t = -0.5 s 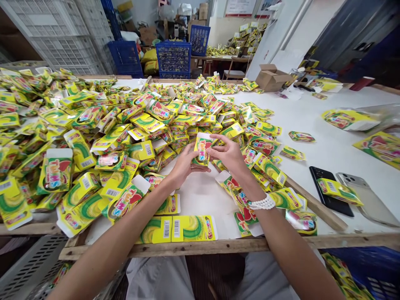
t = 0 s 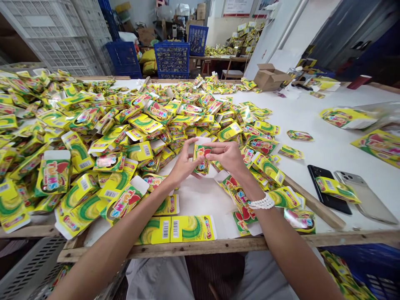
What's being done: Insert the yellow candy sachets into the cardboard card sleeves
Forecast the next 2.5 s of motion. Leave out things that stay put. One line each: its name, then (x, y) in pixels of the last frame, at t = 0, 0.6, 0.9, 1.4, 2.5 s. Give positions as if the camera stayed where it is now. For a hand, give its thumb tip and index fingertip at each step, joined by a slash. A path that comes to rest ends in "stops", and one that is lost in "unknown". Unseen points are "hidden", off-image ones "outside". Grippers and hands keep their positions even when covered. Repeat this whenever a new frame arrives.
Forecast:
left hand: (210, 156)/(198, 141) (209, 161)/(200, 145) (211, 165)/(202, 144) (203, 165)/(204, 143) (201, 165)/(202, 144)
right hand: (204, 155)/(201, 144) (208, 141)/(205, 135) (203, 151)/(204, 144) (207, 147)/(205, 143) (203, 145)/(203, 149)

